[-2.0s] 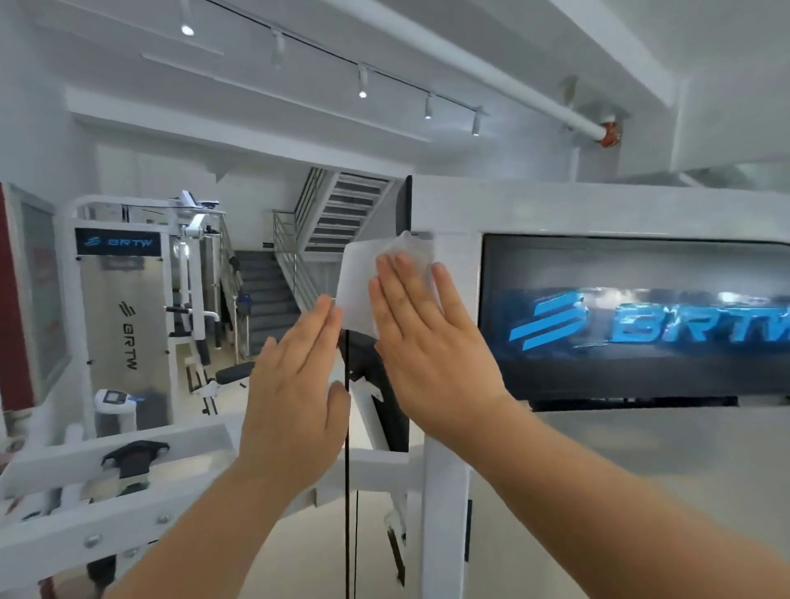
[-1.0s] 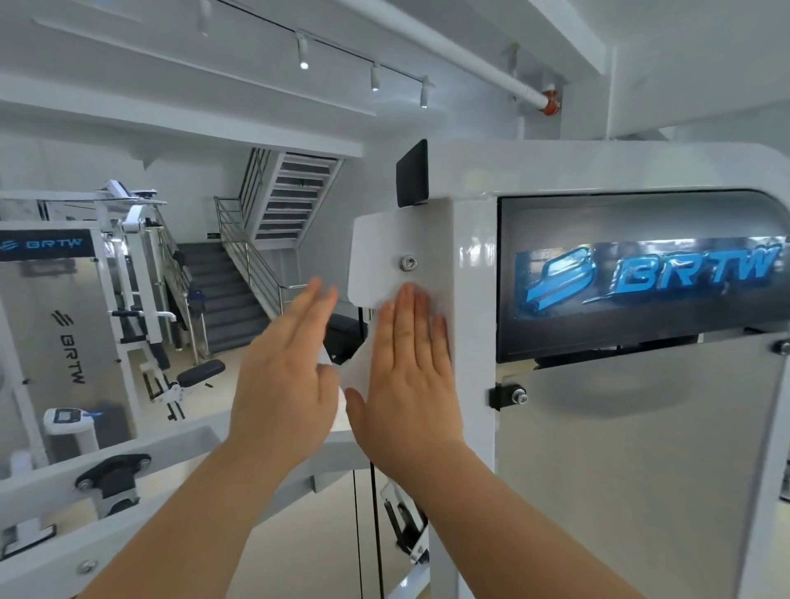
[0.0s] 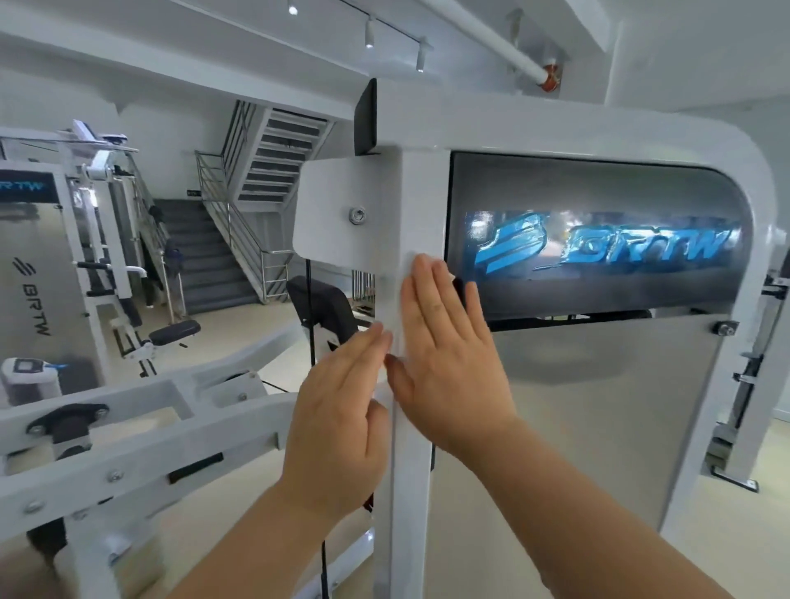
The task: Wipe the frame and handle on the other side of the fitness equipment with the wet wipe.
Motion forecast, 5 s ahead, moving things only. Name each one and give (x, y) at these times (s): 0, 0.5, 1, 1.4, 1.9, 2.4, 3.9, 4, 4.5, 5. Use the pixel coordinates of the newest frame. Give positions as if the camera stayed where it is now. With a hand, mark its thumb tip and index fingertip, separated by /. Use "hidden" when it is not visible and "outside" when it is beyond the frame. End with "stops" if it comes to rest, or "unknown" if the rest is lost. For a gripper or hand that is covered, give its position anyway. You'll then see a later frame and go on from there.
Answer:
white wet wipe: (385, 352) (406, 364) (415, 480) (413, 434) (399, 509) outside outside outside outside outside
left hand: (371, 396)/(386, 331) (386, 469)/(393, 401) (401, 554)/(400, 480) (396, 561)/(401, 488) (380, 583)/(386, 519) outside outside outside outside outside
right hand: (388, 343)/(414, 274) (380, 424)/(411, 305) (408, 505)/(406, 417) (402, 485)/(407, 407) (390, 542)/(395, 473) outside/(385, 583) outside outside outside outside

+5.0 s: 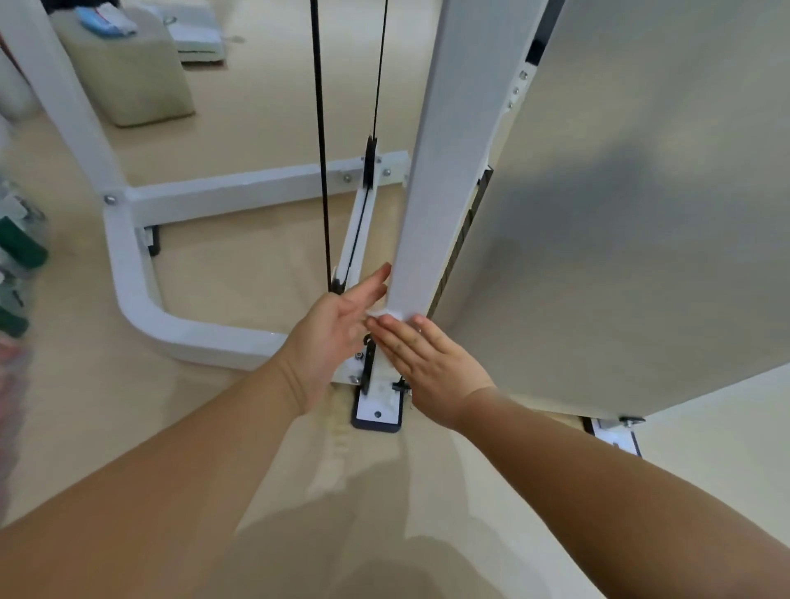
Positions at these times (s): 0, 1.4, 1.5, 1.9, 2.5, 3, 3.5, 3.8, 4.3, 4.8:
white wet wipe: (389, 321) (356, 283) (352, 287) (375, 245) (389, 256) (372, 273) (367, 314) (372, 203) (371, 129) outside
left hand: (349, 302)/(392, 269) (352, 328)/(359, 286) (347, 332)/(350, 273) (398, 327)/(381, 252) (411, 297)/(392, 248) (378, 282)/(383, 258) (375, 289)/(377, 296) (365, 243)/(399, 201) (354, 176)/(400, 140) outside
right hand: (406, 374)/(376, 328) (380, 324)/(341, 257) (373, 316)/(325, 250) (408, 280)/(364, 191) (411, 273)/(381, 193) (393, 277)/(384, 195) (397, 277)/(387, 196) (389, 267)/(377, 191) (417, 285)/(405, 171) (448, 126)/outside

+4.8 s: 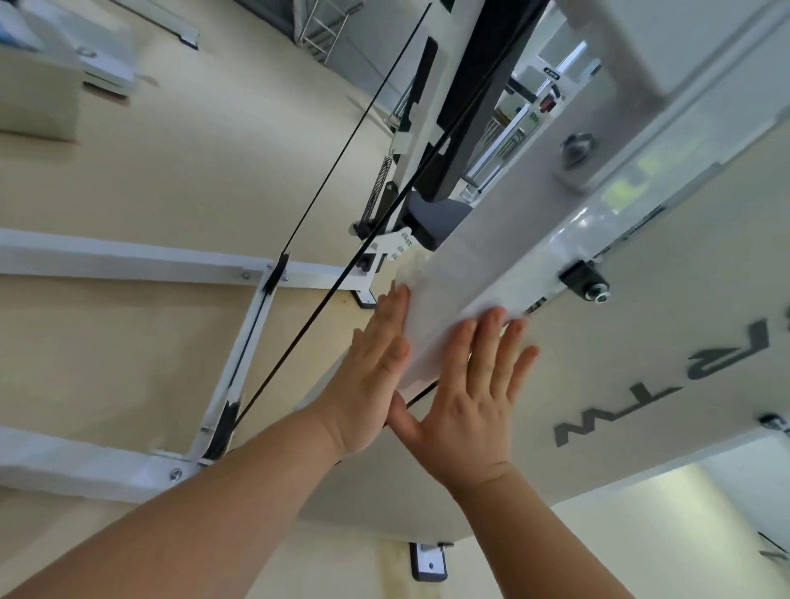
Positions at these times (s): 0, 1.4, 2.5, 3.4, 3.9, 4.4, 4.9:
white wet wipe: (407, 284) (673, 109) outside hidden hidden hidden hidden
left hand: (412, 328)/(407, 283) (639, 142)/(674, 76) outside unknown
right hand: (387, 378)/(484, 310) (633, 263)/(658, 172) unknown

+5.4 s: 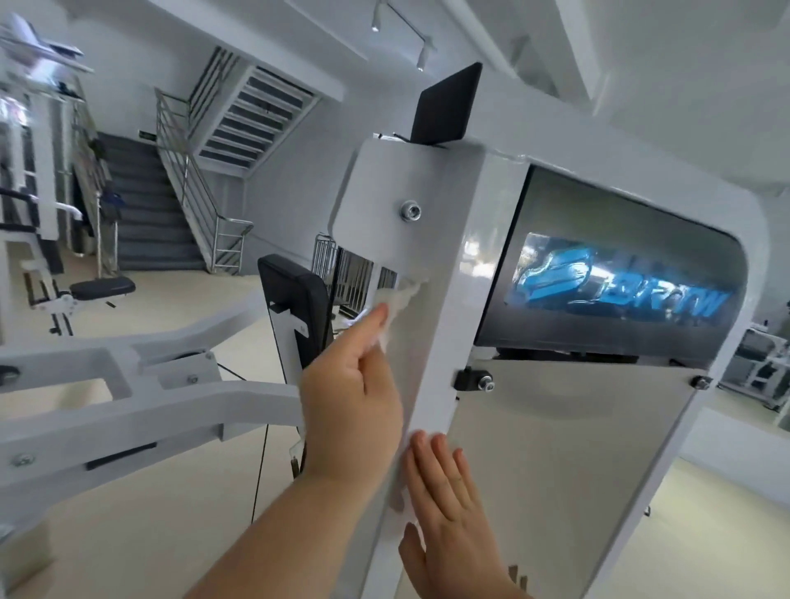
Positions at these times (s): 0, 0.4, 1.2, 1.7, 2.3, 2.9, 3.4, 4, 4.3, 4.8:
white wet wipe: (397, 304) (411, 170) (393, 233) (374, 240) outside outside outside outside outside outside
left hand: (367, 334)/(376, 294) (418, 266)/(395, 181) (372, 348)/(401, 270) (341, 298)/(365, 282) outside outside outside outside outside outside
right hand: (416, 520)/(407, 440) (401, 506)/(409, 443) (407, 380)/(460, 302) (400, 414)/(446, 330) outside outside outside outside outside outside

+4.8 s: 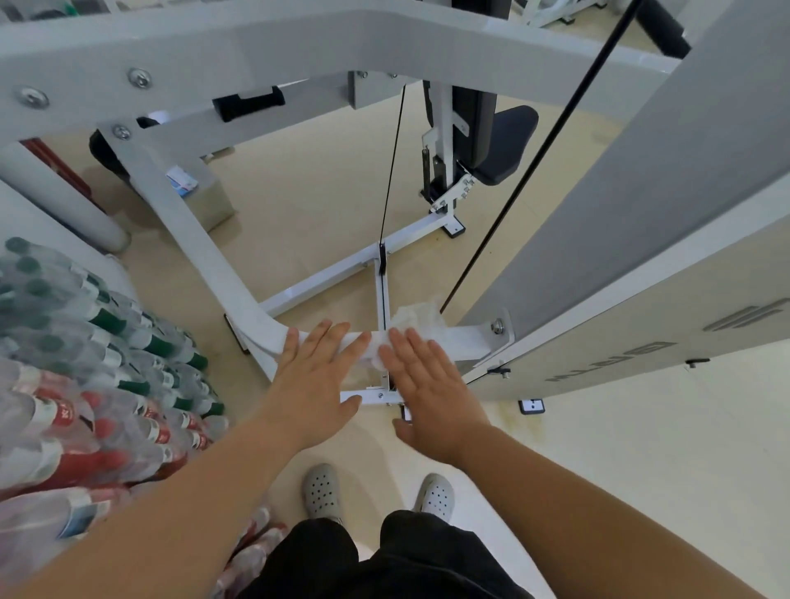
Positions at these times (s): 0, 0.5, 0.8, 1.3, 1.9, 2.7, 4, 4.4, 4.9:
white wet wipe: (411, 331) (386, 328) (465, 329) (426, 333) (297, 314) (232, 294) (194, 236) (180, 227) (150, 188)
left hand: (363, 388)/(365, 324) (347, 369)/(348, 331) (305, 380)/(302, 336) (304, 380)/(304, 329) (213, 356)/(231, 299) (196, 335)/(206, 276) (140, 246)/(161, 226) (184, 282)/(195, 274) (208, 253)/(200, 271)
right hand: (392, 415)/(391, 339) (362, 420)/(363, 342) (444, 415)/(447, 341) (434, 413)/(412, 349) (316, 409)/(271, 337) (228, 344)/(231, 323) (187, 311)/(183, 254) (193, 304)/(171, 241) (148, 243)/(140, 201)

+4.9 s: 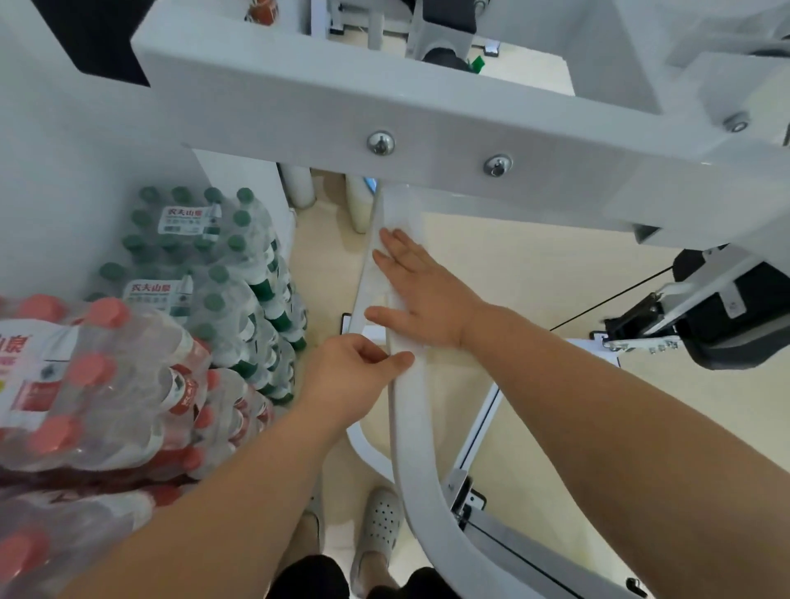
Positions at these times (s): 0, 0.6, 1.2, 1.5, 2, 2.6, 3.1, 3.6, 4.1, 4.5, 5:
white wet wipe: (397, 249) (383, 210) (387, 198) (378, 270) (380, 285) (395, 418) (500, 565) outside outside outside (480, 536)
left hand: (411, 354)/(390, 364) (410, 350)/(379, 370) (410, 354)/(369, 372) (409, 354)/(367, 376) (412, 362)/(362, 380) (351, 422)/(344, 433) (432, 528)/(421, 477) outside/(514, 529) outside/(515, 528) outside/(497, 518) (349, 457)/(403, 399)
right hand: (363, 311)/(376, 249) (366, 261)/(371, 224) (350, 254)/(375, 226) (374, 326)/(385, 310) (373, 329)/(388, 324) (385, 499)/(393, 489) outside/(461, 581) outside outside outside outside/(459, 496)

